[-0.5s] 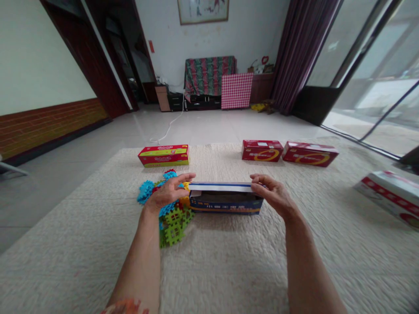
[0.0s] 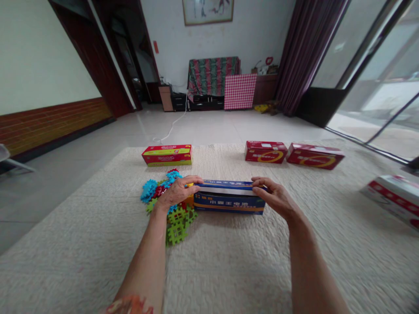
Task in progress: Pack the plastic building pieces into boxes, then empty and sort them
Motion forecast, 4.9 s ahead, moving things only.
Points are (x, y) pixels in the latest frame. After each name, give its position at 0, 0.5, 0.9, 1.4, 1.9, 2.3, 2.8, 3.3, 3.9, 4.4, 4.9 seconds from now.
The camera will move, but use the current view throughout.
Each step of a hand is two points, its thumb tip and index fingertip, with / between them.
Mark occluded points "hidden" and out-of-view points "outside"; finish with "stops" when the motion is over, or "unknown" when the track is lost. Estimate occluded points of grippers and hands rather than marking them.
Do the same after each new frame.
blue cardboard box: (228, 196) (229, 199) (230, 199) (226, 176) (223, 160) (222, 152) stops
red and lime-green cardboard box: (168, 155) (168, 155) (168, 155) (168, 155) (168, 155) (168, 155) (168, 155) (169, 155) (184, 158) (227, 196) (244, 215)
left hand: (199, 188)/(204, 185) (201, 198)/(204, 197) (205, 207)/(210, 192) (208, 181)/(210, 171) (207, 161)/(210, 155) (207, 154)/(210, 148) (197, 150)/(198, 144) (169, 159)/(172, 157) (179, 162)/(182, 163) (219, 195)/(221, 197) (241, 220)/(242, 221)
right hand: (254, 188)/(253, 188) (251, 194)/(251, 195) (251, 193)/(250, 187) (277, 178)/(275, 176) (231, 178)/(228, 173) (229, 174)/(228, 169) (229, 173)/(228, 170) (230, 172)/(229, 171) (233, 170)/(232, 170) (269, 189)/(263, 188) (275, 209)/(279, 196)

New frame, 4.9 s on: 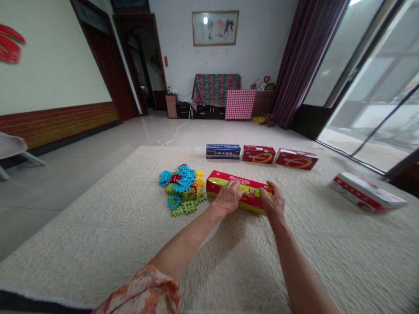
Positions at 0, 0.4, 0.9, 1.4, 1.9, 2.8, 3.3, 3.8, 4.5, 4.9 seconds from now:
red and lime-green cardboard box: (240, 192) (224, 187) (221, 180) (221, 180) (221, 179) (221, 181) (221, 179) (222, 183) stops
left hand: (238, 195)/(239, 197) (222, 191)/(223, 193) (220, 182)/(223, 182) (205, 183)/(207, 174) (202, 183)/(209, 173) (204, 173)/(206, 169) (198, 161)/(194, 152) (202, 173)/(204, 169) stops
right hand: (262, 188)/(265, 182) (244, 184)/(245, 177) (236, 178)/(237, 174) (236, 184)/(233, 176) (239, 181)/(234, 176) (239, 170)/(237, 170) (234, 166)/(232, 160) (236, 170)/(235, 167) (243, 170)/(242, 167) (240, 170)/(240, 167)

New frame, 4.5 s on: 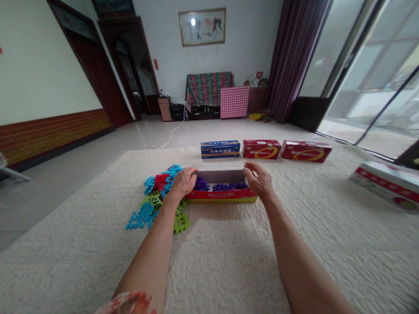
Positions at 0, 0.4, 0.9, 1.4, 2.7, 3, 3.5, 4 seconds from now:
left hand: (194, 175)/(199, 171) (193, 175)/(198, 172) (192, 174)/(198, 174) (191, 174)/(197, 174) (202, 189)/(198, 184) (207, 195)/(203, 188) (204, 191)/(202, 185) (201, 184)/(203, 180)
right hand: (245, 169)/(244, 165) (242, 169)/(241, 166) (243, 174)/(241, 166) (242, 174)/(241, 167) (242, 174)/(239, 170) (241, 174)/(237, 172) (241, 177)/(237, 175) (240, 178)/(236, 177)

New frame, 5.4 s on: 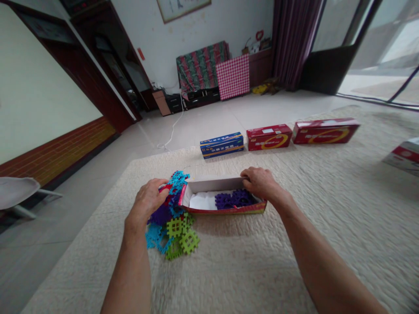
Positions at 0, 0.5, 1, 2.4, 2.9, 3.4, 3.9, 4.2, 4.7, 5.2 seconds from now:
bunch of purple building pieces: (224, 201) (225, 199) (226, 199) (156, 212) stops
bunch of purple building pieces: (243, 198) (243, 198) (243, 198) (243, 198) (245, 196) (247, 196) (178, 179) (164, 194) (157, 195) (157, 195)
left hand: (165, 188)/(169, 182) (229, 205)/(224, 195) (228, 205)/(226, 194) (212, 192)/(209, 184) (245, 202)/(242, 195) (252, 205)/(251, 193) (186, 184)/(178, 170) (165, 192)/(156, 182) (181, 181)/(185, 179) (180, 182)/(185, 174)
right hand: (246, 181)/(243, 179) (246, 180)/(243, 178) (246, 181)/(243, 178) (247, 179)/(243, 180) (247, 179)/(243, 179) (247, 179)/(243, 180) (247, 179)/(244, 181) (247, 179)/(243, 176) (259, 164)/(263, 160) (258, 166)/(259, 166)

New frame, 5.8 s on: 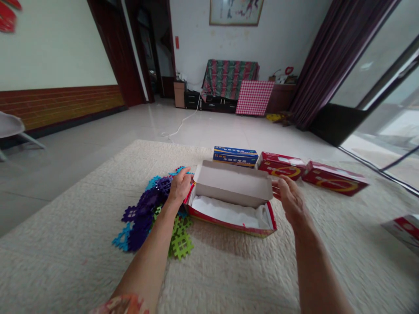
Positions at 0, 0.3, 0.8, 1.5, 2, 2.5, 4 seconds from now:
left hand: (189, 175)/(191, 168) (190, 169)/(194, 171) (195, 171)/(199, 173) (200, 180)/(201, 176) (201, 187)/(203, 181) (202, 183)/(204, 180) (199, 200)/(208, 189)
right hand: (279, 177)/(276, 175) (288, 177)/(272, 179) (279, 185)/(265, 182) (263, 210)/(258, 196) (263, 212)/(259, 201) (265, 205)/(259, 195) (269, 211)/(262, 198)

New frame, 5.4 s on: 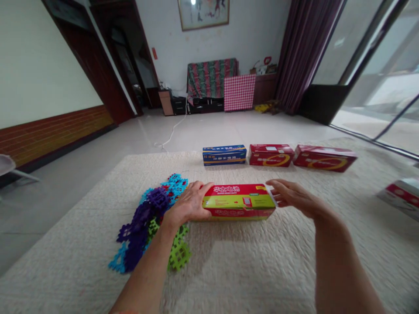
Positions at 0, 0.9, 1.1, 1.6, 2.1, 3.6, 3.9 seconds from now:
left hand: (211, 213)/(214, 185) (205, 204)/(212, 180) (205, 206)/(211, 182) (205, 209)/(207, 184) (200, 206)/(210, 188) (182, 177)/(184, 175) (185, 195)/(188, 190)
right hand: (269, 180)/(264, 184) (267, 179)/(268, 189) (266, 184)/(271, 196) (263, 189)/(260, 193) (266, 188)/(261, 192) (261, 187)/(256, 183) (261, 179)/(256, 181)

